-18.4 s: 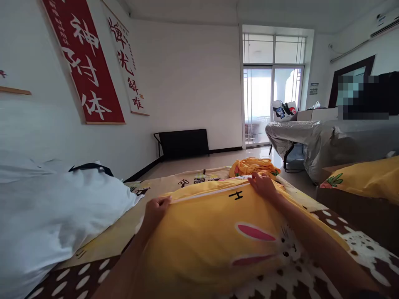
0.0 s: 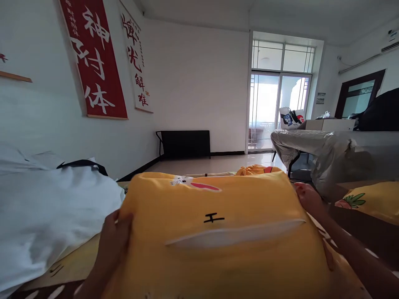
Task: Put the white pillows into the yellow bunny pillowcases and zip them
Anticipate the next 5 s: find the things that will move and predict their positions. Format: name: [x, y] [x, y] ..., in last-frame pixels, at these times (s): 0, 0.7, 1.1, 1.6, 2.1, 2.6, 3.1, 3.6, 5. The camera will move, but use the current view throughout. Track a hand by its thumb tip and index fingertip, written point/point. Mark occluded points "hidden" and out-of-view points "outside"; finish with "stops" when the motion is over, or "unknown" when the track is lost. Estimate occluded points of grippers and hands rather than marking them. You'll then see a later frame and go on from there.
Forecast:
pillow in yellow bunny pillowcase: [215, 237] [227, 249] [233, 256] [227, 255] [231, 278] [225, 276] [226, 272] [226, 262] [213, 240]
right hand: [294, 190]/[291, 187] [272, 203]/[277, 214] [283, 193]/[283, 189] [265, 205]/[274, 210] [274, 204]/[282, 210] [271, 211]/[280, 222] [274, 214]/[280, 224] [265, 229]/[267, 230] [272, 208]/[263, 201]

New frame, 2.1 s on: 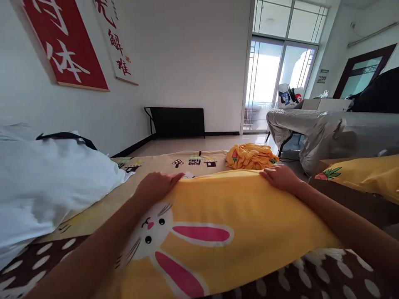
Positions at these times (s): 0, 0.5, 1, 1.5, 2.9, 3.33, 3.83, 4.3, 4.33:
pillow in yellow bunny pillowcase: [218, 228] [213, 226] [213, 223] [214, 217] [204, 203] [204, 205] [210, 202] [208, 203] [207, 204]
right hand: [259, 173]/[266, 179] [256, 179]/[263, 188] [258, 181]/[263, 190] [250, 193]/[251, 194] [258, 177]/[250, 172] [264, 173]/[257, 172] [258, 173]/[253, 166] [264, 172]/[258, 171] [264, 172]/[258, 171]

